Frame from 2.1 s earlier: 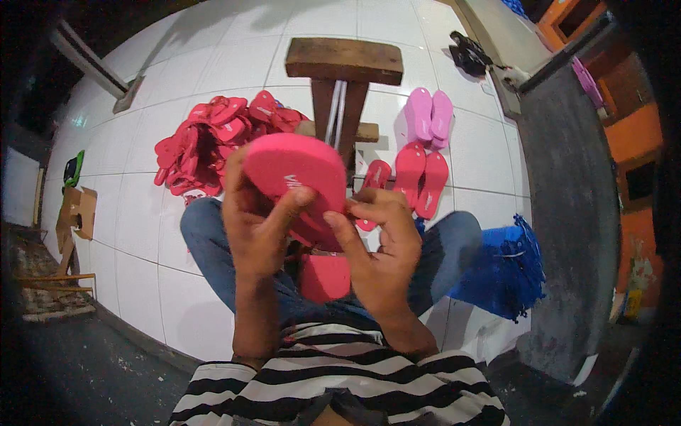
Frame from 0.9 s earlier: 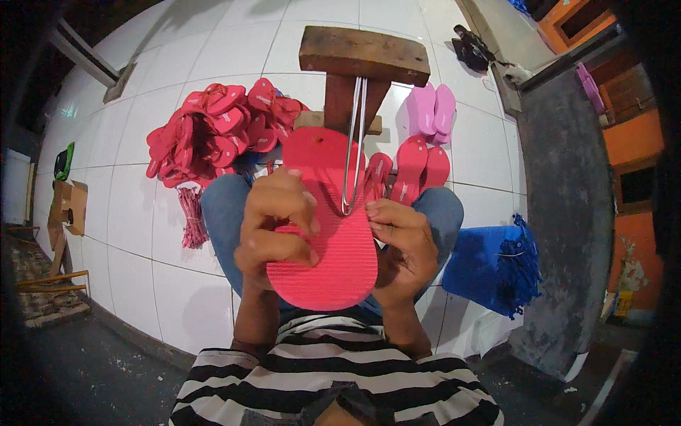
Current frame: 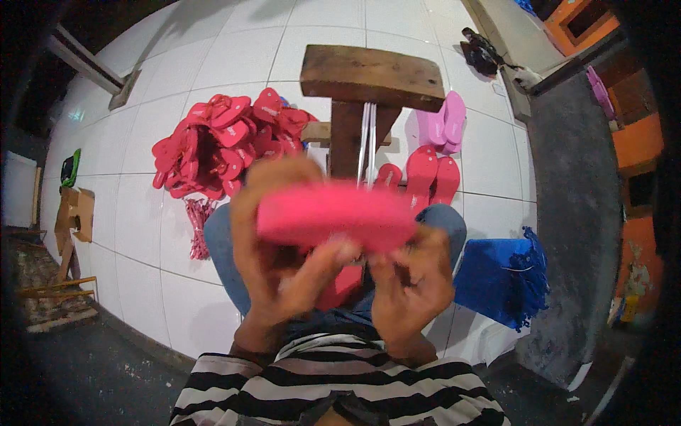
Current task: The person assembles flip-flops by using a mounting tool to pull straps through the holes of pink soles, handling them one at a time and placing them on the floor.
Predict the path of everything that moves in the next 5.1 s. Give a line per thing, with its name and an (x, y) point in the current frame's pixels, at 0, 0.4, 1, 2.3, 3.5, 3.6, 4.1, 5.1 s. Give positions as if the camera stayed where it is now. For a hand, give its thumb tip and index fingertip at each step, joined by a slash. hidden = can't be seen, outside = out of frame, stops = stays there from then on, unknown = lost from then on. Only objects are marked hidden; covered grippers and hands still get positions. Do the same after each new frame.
pink-red flip-flop with red strap: (334, 218) (346, 100) (345, 112) (343, 114) (346, 373) (344, 312) (336, 302) (336, 279)
left hand: (348, 232)/(296, 172) (345, 101)/(256, 57) (326, 266)/(349, 249) (353, 94)/(323, 45) (345, 315)/(335, 286) (349, 361)/(343, 339) (342, 343)/(334, 330) (339, 265)/(342, 270)
right hand: (361, 242)/(382, 234) (367, 141)/(379, 144) (344, 252)/(337, 251) (364, 229)/(347, 222) (367, 295)/(360, 253) (355, 330)/(360, 285) (345, 322)/(355, 290) (353, 282)/(353, 264)

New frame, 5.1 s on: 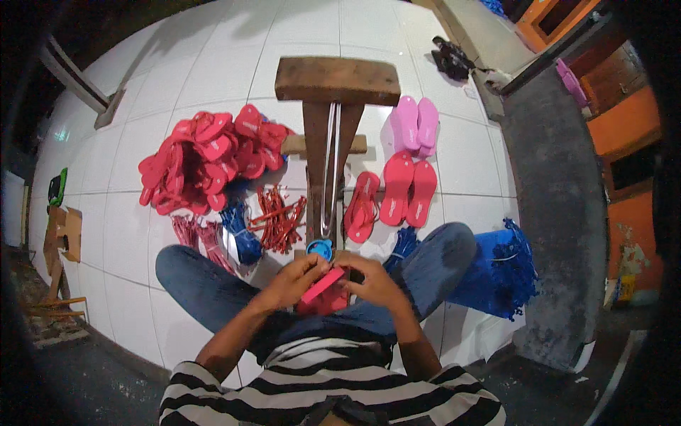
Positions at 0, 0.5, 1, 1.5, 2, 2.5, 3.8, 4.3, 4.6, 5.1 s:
pink-red flip-flop with red strap: (323, 285) (328, 269) (313, 256) (315, 237) (304, 232) (284, 226) hidden hidden hidden hidden
pink-red flip-flop with red strap: (362, 207) (362, 207) (362, 204) (365, 198) (370, 209) (324, 283) hidden hidden hidden hidden
pink-red flip-flop sole: (397, 189) (397, 189) (397, 189) (397, 189) (397, 189) (397, 189) (396, 186) (387, 189) (342, 242) (330, 249)
left hand: (324, 268)/(328, 273) (253, 234)/(261, 227) (287, 247)/(289, 243) (271, 251)/(278, 239) (282, 267)/(277, 238) (275, 283)/(257, 250) (209, 180)/(196, 178) (254, 187)/(251, 179) (340, 237)/(334, 205) (329, 273)/(316, 251)
right hand: (339, 285)/(338, 267) (337, 262)/(339, 258) (353, 225)/(372, 217) (345, 219)/(374, 215) (348, 259)/(392, 237) (337, 340)/(367, 296) (372, 199)/(396, 196) (370, 195)/(382, 197) (318, 283)/(364, 253) (344, 274)/(358, 244)

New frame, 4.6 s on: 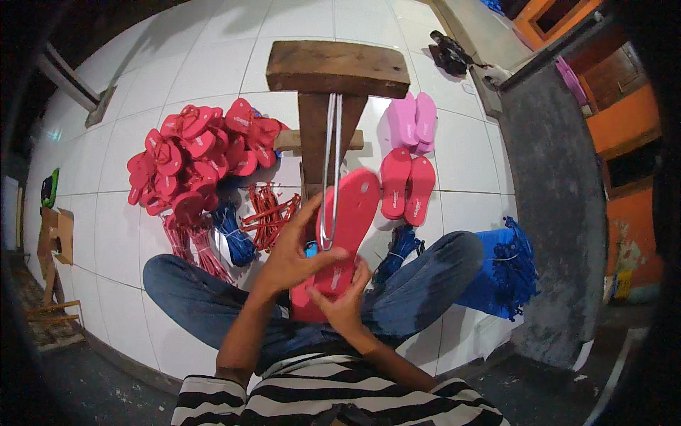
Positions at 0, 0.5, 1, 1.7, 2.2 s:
pink-red flip-flop sole: (338, 243) (327, 253) (324, 245) (326, 120) (322, 123)
left hand: (337, 239)/(330, 204) (327, 283)/(313, 260) (316, 297)/(295, 262) (325, 119)/(255, 70) (277, 197)/(267, 180)
right hand: (313, 285)/(362, 253) (344, 283)/(360, 250) (347, 263)/(362, 244) (353, 141)/(392, 129) (405, 169)/(423, 174)

